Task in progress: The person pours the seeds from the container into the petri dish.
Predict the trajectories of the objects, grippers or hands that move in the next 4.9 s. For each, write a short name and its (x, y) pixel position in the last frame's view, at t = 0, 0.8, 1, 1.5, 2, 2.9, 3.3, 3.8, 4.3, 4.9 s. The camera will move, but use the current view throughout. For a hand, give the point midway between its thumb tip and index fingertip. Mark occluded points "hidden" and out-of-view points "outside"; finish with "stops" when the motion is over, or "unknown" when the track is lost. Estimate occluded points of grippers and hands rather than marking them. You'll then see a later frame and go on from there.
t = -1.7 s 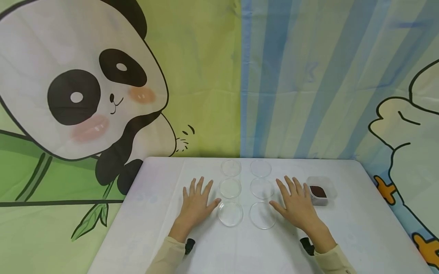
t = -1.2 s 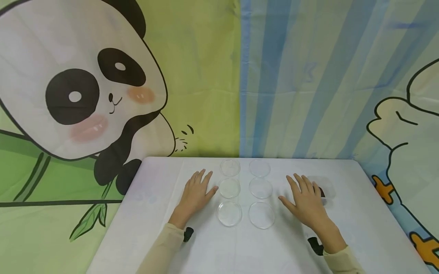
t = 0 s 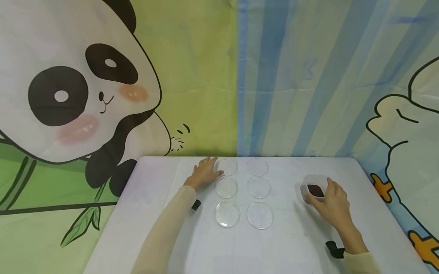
clear plastic seed container: (316, 190) (316, 189) (317, 189) (303, 181) (270, 169) (240, 159) (236, 160) (234, 159) stops
right hand: (318, 188) (320, 191) (320, 190) (306, 181) (272, 168) (242, 158) (238, 158) (235, 159) stops

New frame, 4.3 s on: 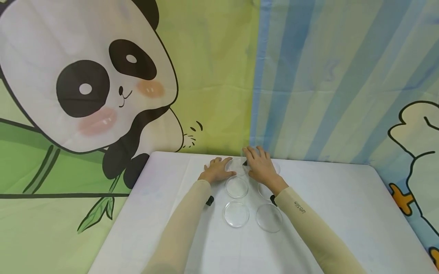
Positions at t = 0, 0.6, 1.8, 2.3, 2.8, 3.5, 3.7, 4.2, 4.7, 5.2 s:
clear plastic seed container: (248, 160) (247, 159) (248, 159) (248, 159) (250, 159) (270, 163) (282, 165) (305, 171) (320, 178) (323, 181)
right hand: (246, 160) (245, 159) (246, 158) (246, 159) (250, 159) (274, 162) (285, 165) (311, 172) (326, 178) (328, 182)

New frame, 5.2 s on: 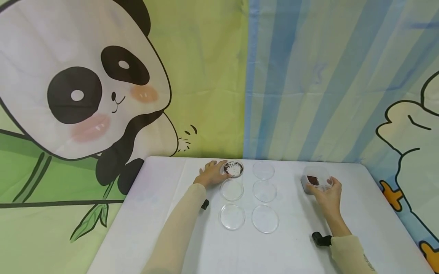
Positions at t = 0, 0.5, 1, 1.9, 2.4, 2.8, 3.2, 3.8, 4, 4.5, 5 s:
clear petri dish lid: (264, 170) (264, 170) (264, 170) (264, 170) (262, 169) (262, 169) (258, 169) (254, 170) (253, 171) (249, 168) (242, 164)
right hand: (321, 181) (322, 179) (304, 169) (272, 171) (265, 170) (264, 169) (259, 168) (256, 169) (255, 168) (250, 165) (240, 161)

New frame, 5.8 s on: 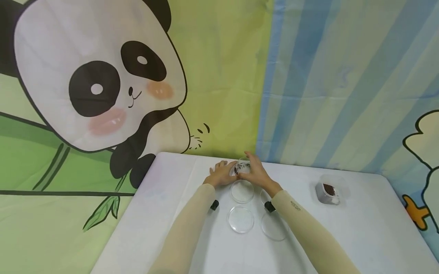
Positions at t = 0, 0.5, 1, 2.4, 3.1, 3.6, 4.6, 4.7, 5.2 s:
clear plastic seed container: (330, 191) (330, 191) (330, 191) (330, 191) (330, 191) (331, 189) (319, 187) (316, 186) (292, 184)
right hand: (240, 163) (237, 164) (236, 165) (286, 184) (324, 188) (338, 190) (323, 187) (319, 187) (293, 186)

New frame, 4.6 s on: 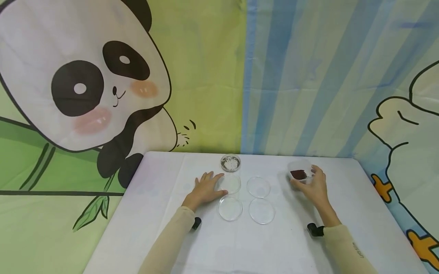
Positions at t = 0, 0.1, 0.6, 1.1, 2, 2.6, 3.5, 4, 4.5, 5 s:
clear plastic seed container: (300, 173) (296, 172) (275, 172) (260, 172) (247, 173) (243, 174) stops
right hand: (303, 173) (299, 173) (276, 173) (261, 173) (246, 175) (243, 174) (240, 174) stops

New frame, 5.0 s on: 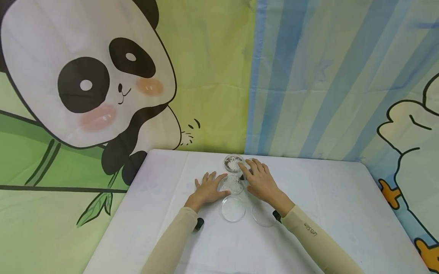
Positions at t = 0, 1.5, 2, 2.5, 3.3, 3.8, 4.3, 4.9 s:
clear plastic seed container: (245, 175) (244, 176) (249, 175) (266, 174) (300, 179) (316, 181) (322, 184) (322, 185)
right hand: (242, 176) (241, 176) (249, 174) (269, 174) (306, 180) (321, 182) (327, 184) (327, 184)

